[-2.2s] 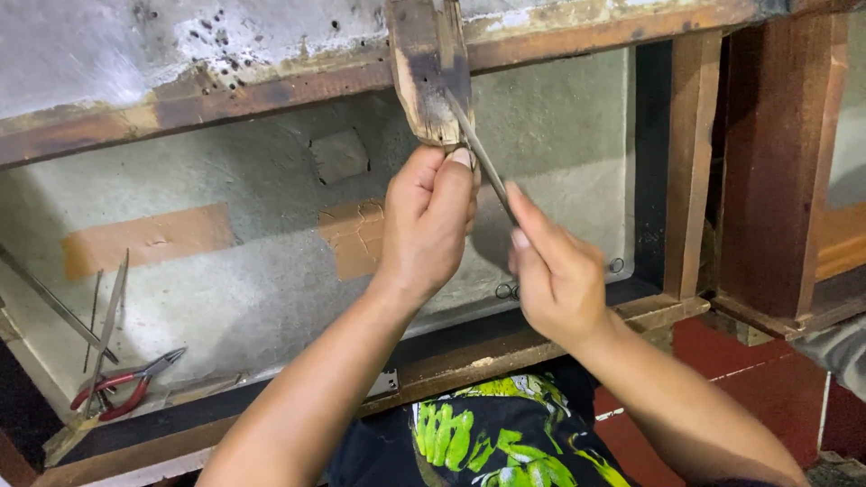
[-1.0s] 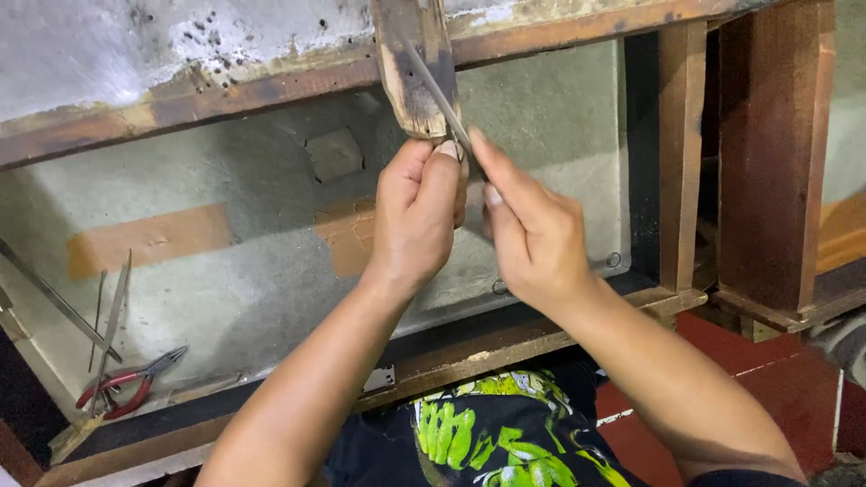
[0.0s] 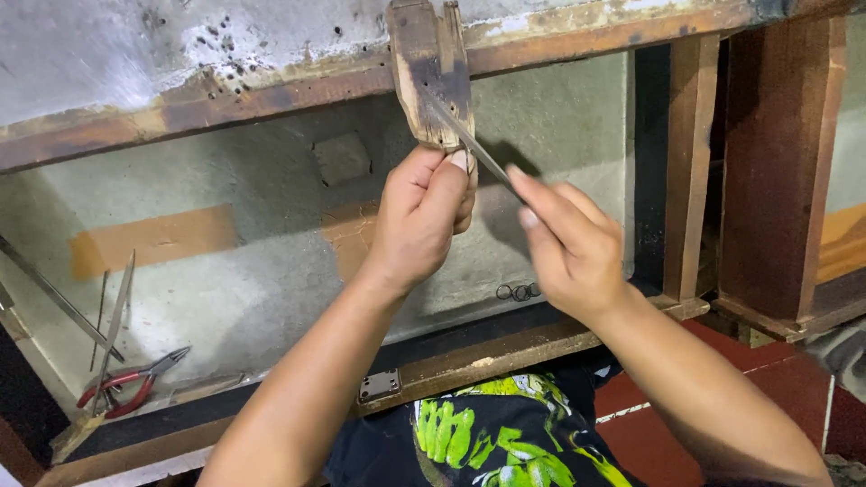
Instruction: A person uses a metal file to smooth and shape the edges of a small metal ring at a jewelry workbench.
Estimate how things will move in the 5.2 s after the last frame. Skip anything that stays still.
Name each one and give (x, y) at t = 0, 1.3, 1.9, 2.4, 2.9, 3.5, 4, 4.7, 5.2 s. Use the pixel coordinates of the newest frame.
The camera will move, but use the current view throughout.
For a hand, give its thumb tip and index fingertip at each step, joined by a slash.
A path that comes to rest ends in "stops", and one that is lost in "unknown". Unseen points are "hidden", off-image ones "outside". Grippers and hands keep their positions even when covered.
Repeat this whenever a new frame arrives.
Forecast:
large metal hand file: (476, 149) (487, 160) (535, 195) (507, 202) (497, 185) (534, 225) (513, 198) (507, 190) (458, 108)
right hand: (528, 209)/(508, 177) (538, 233)/(523, 199) (565, 264)/(559, 230) (541, 263)/(530, 231) (534, 254)/(521, 221) (573, 280)/(561, 246) (551, 257)/(545, 228) (545, 254)/(541, 225) (512, 187)/(502, 151)

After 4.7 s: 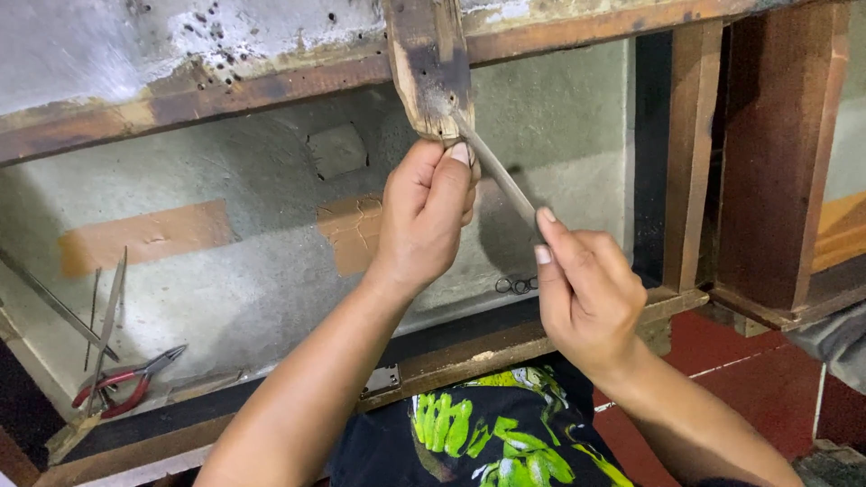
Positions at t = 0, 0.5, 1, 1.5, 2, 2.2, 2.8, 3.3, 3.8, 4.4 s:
large metal hand file: (506, 183) (456, 98) (488, 152) (480, 80) (529, 182) (510, 192) (552, 150) (597, 251) (557, 273) (588, 213)
small metal ring: (465, 152) (461, 149) (469, 152) (465, 148) (464, 149) (465, 149) (500, 208) (530, 282) (523, 290) (516, 286)
left hand: (460, 153)/(474, 186) (457, 154)/(473, 185) (461, 153)/(477, 184) (462, 151)/(464, 193) (471, 152)/(468, 177) (469, 150)/(471, 176) (486, 213)/(506, 211) (521, 275)/(537, 263) (507, 302)/(528, 267) (502, 295)/(512, 267)
right hand: (545, 247)/(542, 217) (513, 180)/(502, 142) (534, 226)/(528, 192) (519, 164)/(526, 122) (567, 252)/(555, 213) (555, 257)/(538, 222) (534, 247)/(531, 216) (533, 301)/(542, 292) (506, 320)/(531, 307) (519, 307)/(544, 290)

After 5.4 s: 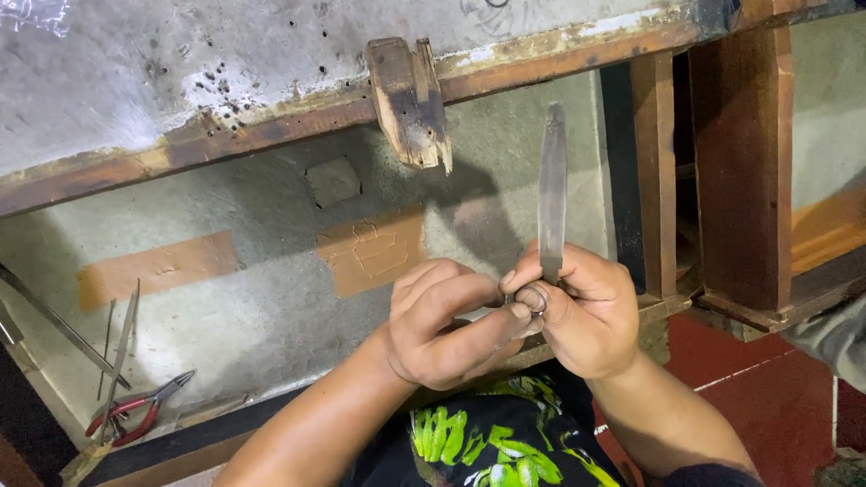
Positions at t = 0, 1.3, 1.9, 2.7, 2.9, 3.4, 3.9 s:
large metal hand file: (552, 200) (518, 154) (513, 149) (522, 146) (519, 147) (518, 144) (523, 135)
small metal ring: (533, 302) (508, 252) (511, 258) (504, 257) (505, 258) (501, 251) (505, 238)
left hand: (525, 318)/(523, 319) (508, 251)/(498, 228) (515, 271)/(505, 266) (515, 265)/(499, 252) (520, 267)/(500, 251) (509, 267)/(483, 231) (496, 248)/(477, 226)
right hand: (525, 287)/(511, 285) (516, 252)/(500, 245) (517, 250)/(501, 255) (518, 251)/(501, 244) (516, 251)/(499, 243) (514, 247)/(496, 245) (511, 245)/(507, 245)

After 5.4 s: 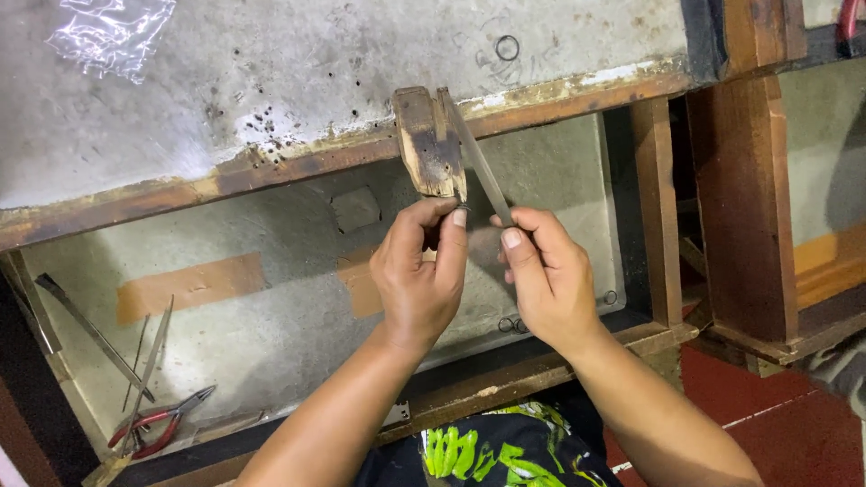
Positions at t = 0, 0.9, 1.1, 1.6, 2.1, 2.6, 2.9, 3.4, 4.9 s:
large metal hand file: (483, 170) (489, 157) (503, 191) (485, 280) (496, 295) (487, 223) (467, 177) (447, 171) (474, 201)
small metal ring: (460, 207) (478, 223) (488, 238) (497, 268) (499, 270) (482, 246) (458, 212) stops
left hand: (454, 212)/(451, 201) (465, 229)/(463, 218) (472, 245)/(478, 233) (489, 261)/(489, 257) (490, 268)/(486, 269) (470, 247)/(474, 244) (449, 212)/(448, 214) (447, 211)/(446, 215) (446, 207)/(444, 227)
right hand: (513, 233)/(496, 221) (492, 223)/(486, 212) (497, 236)/(495, 230) (501, 269)/(512, 271) (502, 270)/(510, 281) (506, 250)/(511, 237) (510, 216)/(498, 212) (497, 200)/(485, 201) (517, 219)/(507, 224)

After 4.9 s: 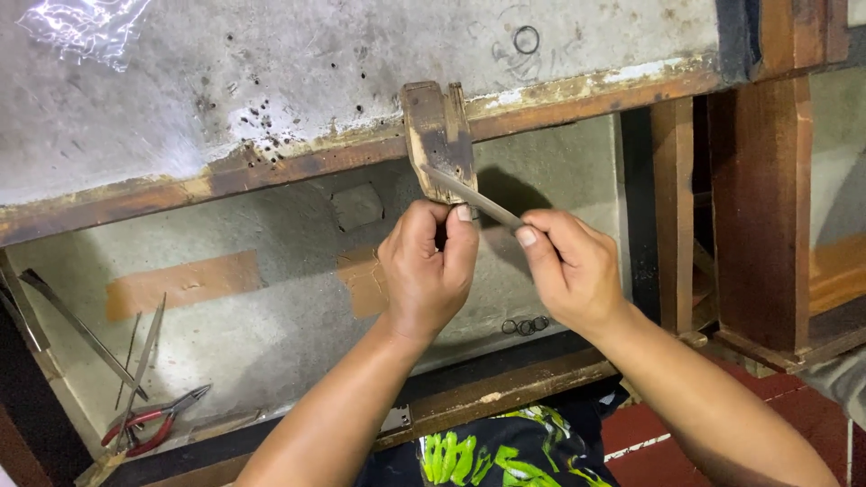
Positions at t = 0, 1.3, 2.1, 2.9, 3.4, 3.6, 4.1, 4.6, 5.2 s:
large metal hand file: (484, 204) (489, 203) (486, 209) (448, 181) (461, 186) (473, 195) (467, 189) (473, 194) (477, 196)
right hand: (529, 225)/(518, 230) (542, 232)/(527, 237) (531, 243)/(522, 226) (505, 217)/(493, 209) (508, 219)/(502, 210) (523, 226)/(515, 216) (514, 222)/(504, 211) (518, 229)/(510, 221) (521, 228)/(515, 219)

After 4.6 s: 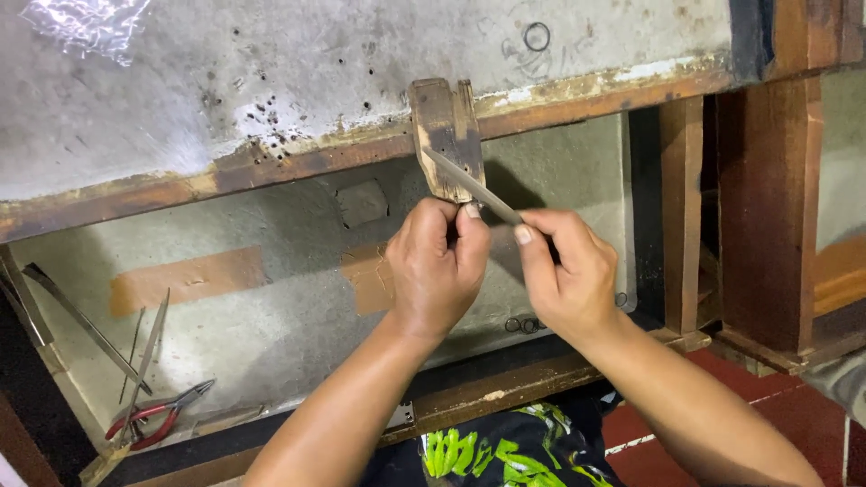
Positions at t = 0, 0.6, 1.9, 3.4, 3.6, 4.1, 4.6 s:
large metal hand file: (480, 192) (484, 194) (484, 188) (459, 175) (457, 176) (510, 208) (457, 174)
right hand: (525, 228)/(517, 219) (529, 227)/(523, 218) (535, 227)/(524, 218) (516, 210)/(507, 216) (514, 208)/(504, 214) (552, 245)/(544, 245) (514, 214)/(504, 216)

